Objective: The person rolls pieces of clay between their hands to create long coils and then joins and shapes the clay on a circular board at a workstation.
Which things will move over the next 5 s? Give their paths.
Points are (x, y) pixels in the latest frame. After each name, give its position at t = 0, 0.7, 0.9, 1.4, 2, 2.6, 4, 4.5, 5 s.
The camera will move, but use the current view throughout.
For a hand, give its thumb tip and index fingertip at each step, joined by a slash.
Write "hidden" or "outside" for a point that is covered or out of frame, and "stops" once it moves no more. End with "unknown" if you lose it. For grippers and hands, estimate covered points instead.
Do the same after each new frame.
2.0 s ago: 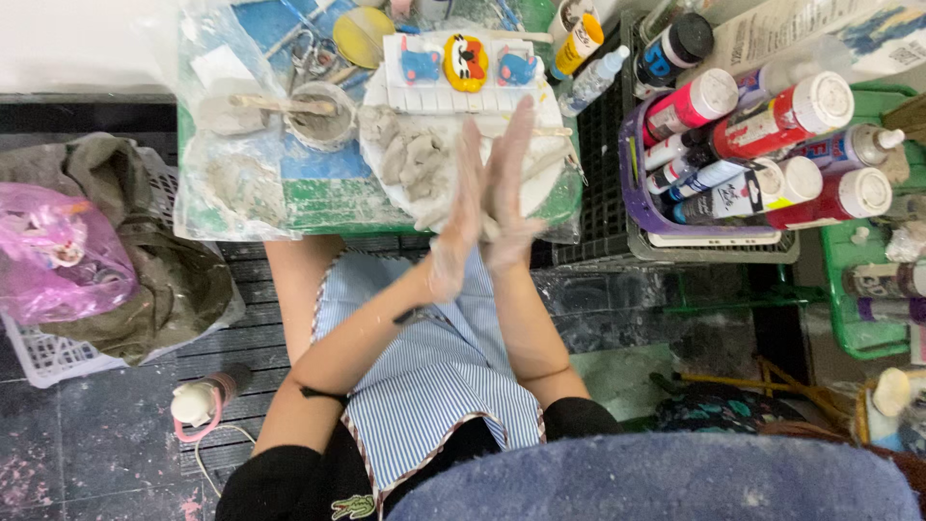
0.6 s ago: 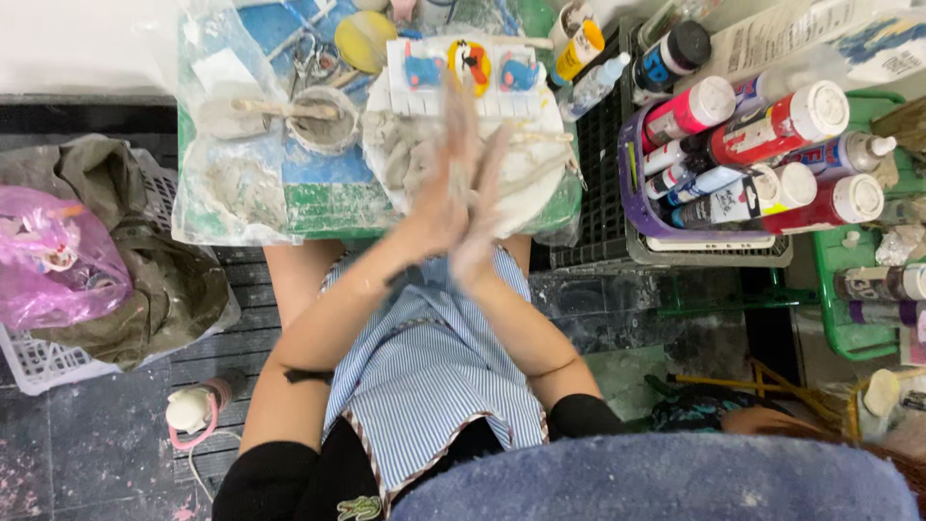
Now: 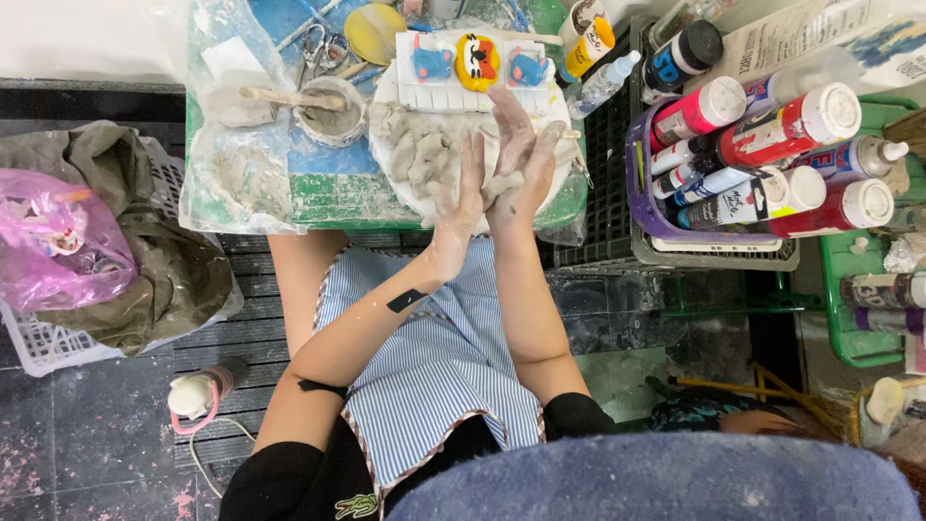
long grey clay coil: (493, 190) (483, 200) (451, 189) (485, 199) (447, 173) (477, 175) (505, 141) (460, 115) (477, 142)
left hand: (481, 193)/(482, 137) (483, 227)/(464, 176) (430, 169)/(407, 116) (484, 174)/(470, 106) (402, 129)/(445, 144) (447, 178)/(450, 141) (479, 138)/(493, 61) (447, 72)/(456, 58) (414, 162)/(413, 126)
right hand: (567, 131)/(513, 112) (538, 138)/(519, 122) (479, 176)/(471, 124) (550, 158)/(507, 109) (488, 177)/(494, 143) (530, 150)/(514, 132) (580, 64)/(581, 10) (483, 147)/(464, 137) (541, 134)/(532, 117)

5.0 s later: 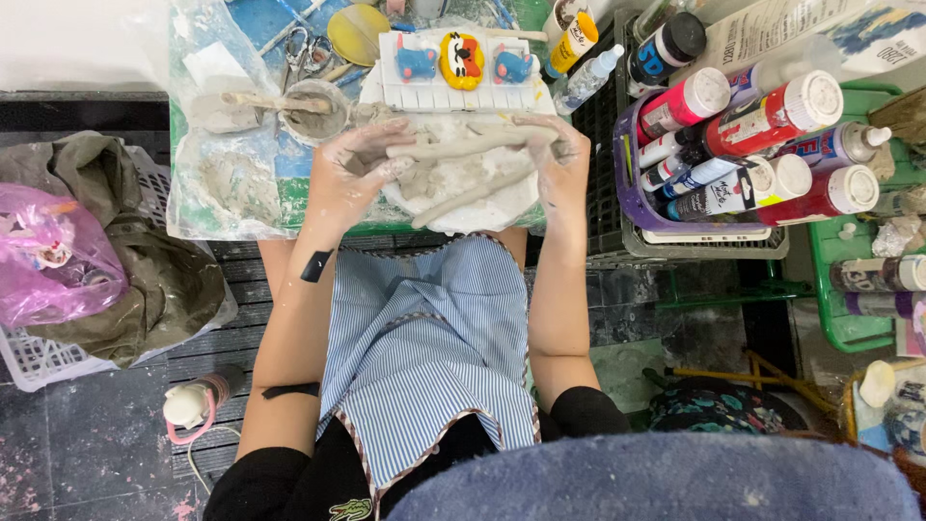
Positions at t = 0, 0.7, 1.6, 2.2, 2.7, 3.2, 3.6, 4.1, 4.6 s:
long grey clay coil: (466, 145) (426, 134) (481, 143) (461, 138) (447, 136) (471, 172) (499, 124) (438, 134) (509, 155)
left hand: (404, 167)/(401, 131) (415, 104)/(417, 36) (495, 148)/(505, 104) (398, 143)/(394, 117) (434, 111)/(437, 42) (458, 158)/(472, 72) (497, 153)/(495, 88) (371, 60)/(407, 92) (434, 225)/(459, 180)
right hand: (530, 135)/(520, 118) (437, 147)/(439, 83) (610, 74)/(613, 18) (510, 154)/(514, 129) (480, 145)/(467, 85) (515, 157)/(524, 76) (554, 126)/(567, 56) (472, 173)/(464, 162) (537, 144)/(581, 84)

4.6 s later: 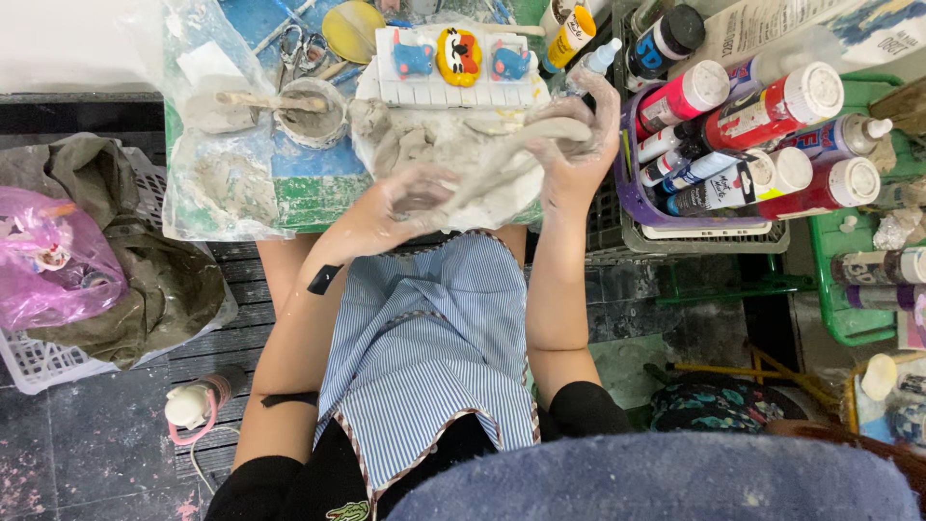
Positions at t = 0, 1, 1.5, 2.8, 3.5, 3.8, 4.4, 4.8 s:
long grey clay coil: (503, 151) (469, 159) (509, 151) (473, 167) (479, 160) (479, 161) (443, 175) (443, 175)
left hand: (429, 222)/(453, 176) (471, 129)/(459, 42) (505, 211)/(505, 130) (416, 205)/(413, 172) (418, 202)/(407, 184) (416, 202)/(404, 181) (391, 165)/(366, 116) (398, 167)/(380, 121)
right hand: (531, 139)/(575, 78) (551, 155)/(510, 62) (580, 69)/(575, 18) (547, 128)/(541, 118) (544, 137)/(550, 124) (543, 135)/(549, 126) (430, 147)/(432, 108) (417, 154)/(411, 112)

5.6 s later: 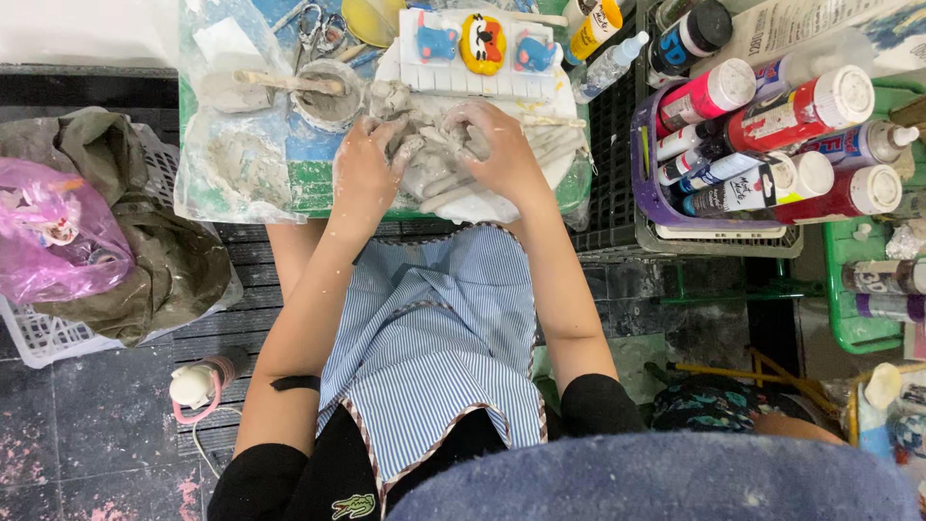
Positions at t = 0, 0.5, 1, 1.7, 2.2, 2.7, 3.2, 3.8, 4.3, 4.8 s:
grey clay piece: (457, 137) (550, 121) (565, 141) (577, 144) (592, 103) (588, 79) (582, 83) (528, 86) (534, 111) (570, 153)
rough grey clay lump: (386, 100) (386, 100) (388, 121) (384, 119) (383, 118) (379, 118) (377, 113) (377, 99) stops
left hand: (413, 150)/(402, 122) (433, 161)/(393, 113) (417, 168)/(394, 135) (397, 144)/(382, 112) (391, 149)/(350, 97) (419, 191)/(430, 169) (365, 110)/(363, 93) (388, 131)/(384, 107) (412, 161)/(411, 141) (405, 134)/(363, 80)
right hand: (460, 155)/(457, 124) (570, 118)/(560, 81) (587, 127)/(580, 118) (572, 131)/(577, 131) (572, 102)/(587, 93) (569, 83)/(581, 65) (565, 91)/(590, 74) (508, 90)/(531, 62) (513, 97)/(526, 90) (609, 131)/(575, 164)

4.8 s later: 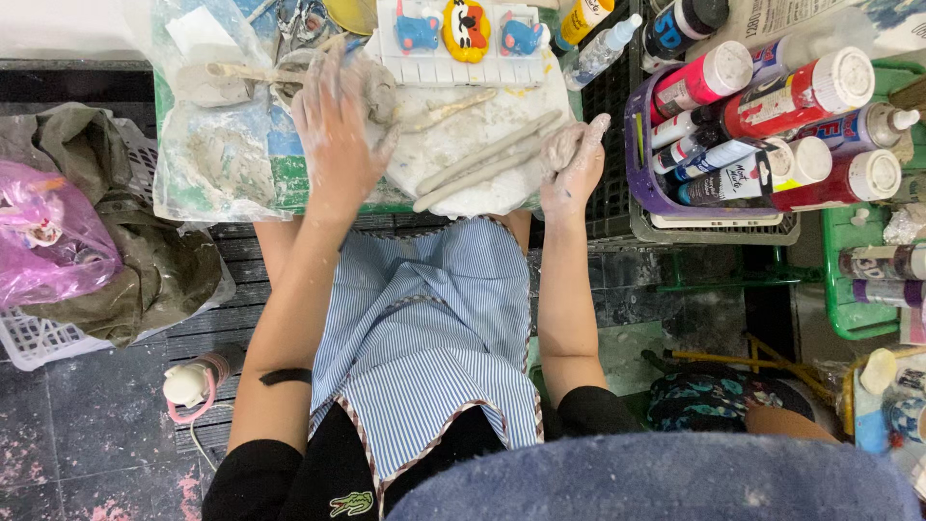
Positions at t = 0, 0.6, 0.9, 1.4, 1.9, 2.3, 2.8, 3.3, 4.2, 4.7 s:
grey clay piece: (567, 145) (554, 156) (563, 156) (472, 187) (438, 199) (446, 194) (444, 193) (438, 189) (461, 214) (438, 185)
left hand: (398, 127)/(354, 71) (381, 116)/(355, 67) (392, 125)/(355, 47) (452, 160)/(412, 86) (461, 144)/(424, 69) (420, 142)/(445, 73) (413, 169)/(430, 104) (453, 204)/(443, 177) (424, 188)/(397, 100) (431, 130)/(423, 57)
right hand: (607, 121)/(572, 155) (568, 130)/(556, 128) (610, 131)/(576, 174) (504, 159)/(490, 106) (447, 235)/(464, 149) (475, 243)/(479, 145) (456, 182)/(474, 103) (516, 143)/(492, 101) (483, 189)/(485, 121) (470, 213)/(480, 134)

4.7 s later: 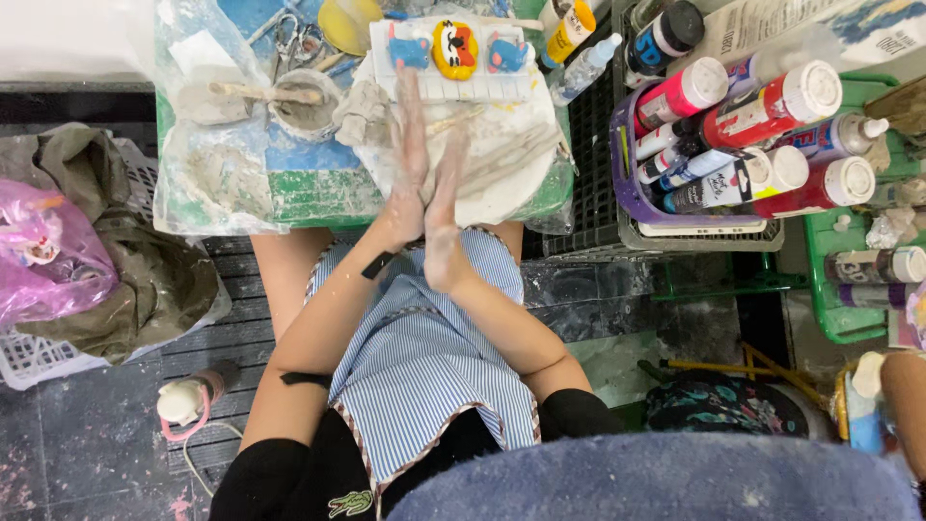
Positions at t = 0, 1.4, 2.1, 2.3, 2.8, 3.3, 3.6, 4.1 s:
grey clay piece: (428, 188) (432, 181) (452, 216) (477, 235) (448, 215) (466, 221) (465, 204) (483, 206)
left hand: (420, 135)/(413, 65) (424, 167)/(423, 152) (420, 181)/(400, 120) (515, 221)/(489, 139) (481, 170)/(414, 87) (456, 201)/(454, 124) (485, 205)/(458, 119) (458, 207)/(460, 119)
right hand: (460, 215)/(470, 139) (455, 203)/(447, 181) (459, 199)/(462, 150) (513, 199)/(522, 128) (497, 255)/(488, 149) (527, 230)/(535, 142) (539, 195)/(553, 113) (541, 193)/(571, 102)

